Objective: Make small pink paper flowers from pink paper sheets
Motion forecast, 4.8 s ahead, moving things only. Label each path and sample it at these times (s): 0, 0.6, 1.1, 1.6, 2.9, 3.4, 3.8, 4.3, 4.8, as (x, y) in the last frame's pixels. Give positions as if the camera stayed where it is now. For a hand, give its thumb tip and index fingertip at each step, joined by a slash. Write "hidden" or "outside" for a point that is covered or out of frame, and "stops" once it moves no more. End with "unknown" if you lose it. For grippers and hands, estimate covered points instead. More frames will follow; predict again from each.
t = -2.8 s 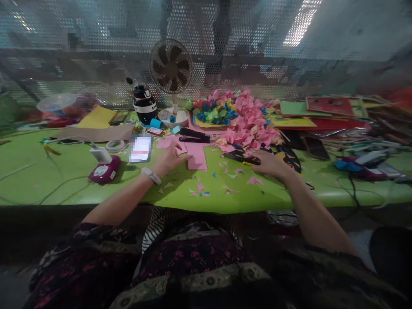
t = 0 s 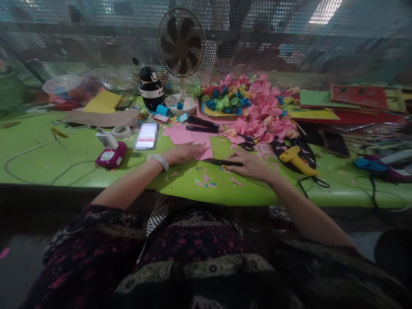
yellow and black utility knife: (230, 164) (229, 162) (245, 159) (259, 157) stops
pink paper piece: (203, 149) (203, 149) (206, 156) (204, 157) (209, 135) (209, 133) (201, 142) (196, 150) (200, 139)
pink paper strip: hidden hidden hidden hidden (199, 148) (179, 133) stops
left hand: (198, 153)/(207, 145) (200, 155)/(207, 149) (204, 165)/(202, 159) (201, 165)/(204, 156) (198, 148)/(191, 148) (180, 138)/(175, 127) (191, 126)/(196, 143) (192, 134)/(190, 138) (195, 136)/(193, 135)

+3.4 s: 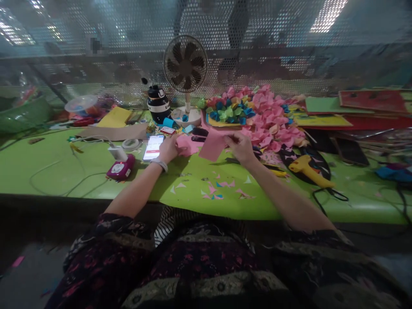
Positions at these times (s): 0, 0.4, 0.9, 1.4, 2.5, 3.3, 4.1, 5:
pink paper piece: (214, 144) (206, 154) (201, 161) (205, 151) (206, 156) stops
left hand: (186, 149)/(181, 138) (196, 138)/(201, 154) (197, 146)/(195, 150) (200, 147)/(199, 146) (205, 151)/(203, 150) (206, 153)/(205, 148) (206, 153)/(205, 149) (204, 152)/(206, 144)
right hand: (223, 137)/(224, 139) (215, 146)/(214, 149) (215, 163)/(201, 152) (208, 154)/(208, 156) (206, 157)/(208, 162) (206, 159)/(207, 162) unknown

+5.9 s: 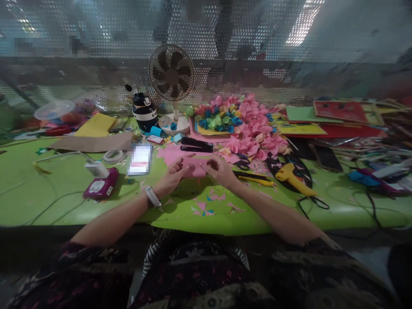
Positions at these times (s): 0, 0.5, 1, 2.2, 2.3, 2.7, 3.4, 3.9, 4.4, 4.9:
yellow and black utility knife: (254, 179) (254, 179) (254, 179) (254, 179) (254, 179) (254, 179) (254, 179) (254, 179) (234, 172) (230, 175)
pink paper piece: (196, 167) (197, 172) (197, 172) (194, 165) (193, 166) (193, 166) (201, 158) (196, 171) stops
left hand: (194, 165)/(195, 155) (194, 167)/(195, 162) (195, 168)/(194, 168) (197, 178)/(194, 157) (197, 178)/(194, 159) (199, 179)/(196, 164) (190, 171)/(187, 155) (193, 174)/(197, 165) (199, 198)/(203, 172) (199, 198)/(203, 172)
right hand: (200, 165)/(207, 168) (201, 164)/(207, 168) (201, 164)/(207, 167) (196, 177)/(201, 179) (195, 176)/(202, 177) (197, 181)/(202, 179) (203, 168)/(213, 171) (230, 167)/(232, 164) (234, 175)/(228, 170) (230, 179)/(225, 175)

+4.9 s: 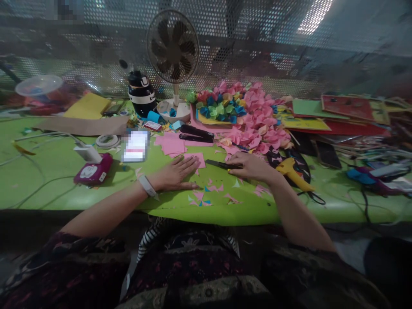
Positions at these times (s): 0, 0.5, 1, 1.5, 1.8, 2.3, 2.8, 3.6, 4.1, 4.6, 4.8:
yellow and black utility knife: (230, 167) (232, 167) (230, 166) (230, 167) (229, 168) (226, 172) (230, 170) (228, 173) (220, 180) (241, 163) (242, 166)
right hand: (229, 171)/(224, 166) (230, 171)/(224, 167) (229, 171)/(224, 167) (229, 172)/(224, 168) (226, 171)/(220, 167) (223, 174)/(217, 172) (225, 172)/(219, 170) (222, 174)/(216, 171) (217, 179)/(211, 177) (235, 166)/(231, 159) (235, 167)/(230, 161)

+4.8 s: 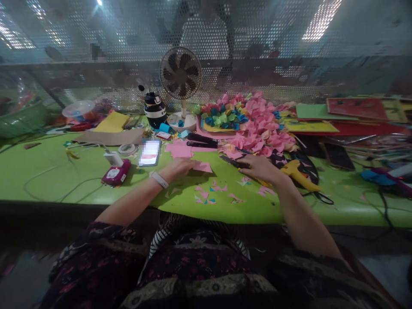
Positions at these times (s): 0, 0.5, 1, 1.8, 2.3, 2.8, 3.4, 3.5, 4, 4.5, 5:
yellow and black utility knife: (242, 167) (258, 163) (260, 167) stops
black stapler: (202, 142) (202, 142) (200, 142) (219, 136) (234, 140) stops
pink paper piece: (202, 167) (184, 153) (185, 153) (185, 152) (184, 152) hidden hidden hidden hidden hidden hidden
left hand: (191, 166)/(201, 163) (180, 151)/(186, 143) (189, 160)/(190, 151) (188, 159)/(189, 152) (188, 160)/(190, 152) (187, 150)/(191, 145) (184, 147)/(188, 142) (181, 145)/(184, 140) (179, 144)/(182, 140) (178, 142)/(182, 141) (178, 144)/(181, 145)
right hand: (239, 170)/(234, 164) (250, 154)/(247, 151) (204, 144)/(204, 139) (225, 138)/(225, 136) (238, 142)/(240, 136) (188, 157)/(188, 155) (191, 156)/(189, 154) (191, 156)/(191, 154) (193, 157)/(190, 157) (195, 154)/(188, 155) (191, 153)/(190, 155)

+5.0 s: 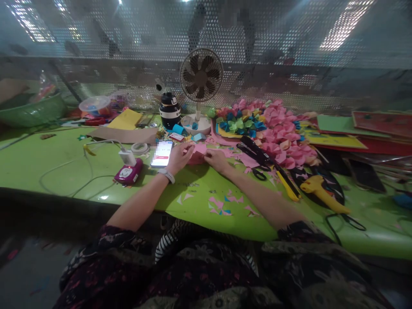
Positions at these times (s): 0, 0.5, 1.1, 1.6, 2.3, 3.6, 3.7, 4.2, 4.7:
pink paper strip: (198, 153) (199, 155) (199, 153) (209, 154) stops
left hand: (193, 147)/(195, 149) (191, 157)/(194, 154) (198, 146)/(196, 151) (204, 151)/(205, 153) (210, 160)/(211, 159) (210, 159)/(208, 158) (210, 159)/(207, 159) (210, 162)/(209, 153) (208, 163)/(205, 151)
right hand: (204, 157)/(203, 160) (200, 152)/(209, 161) (200, 158)/(198, 156) (212, 158)/(212, 159) (215, 157)/(216, 160) (215, 156)/(220, 155) (214, 157)/(219, 159) (211, 160)/(217, 166) (208, 164)/(211, 166)

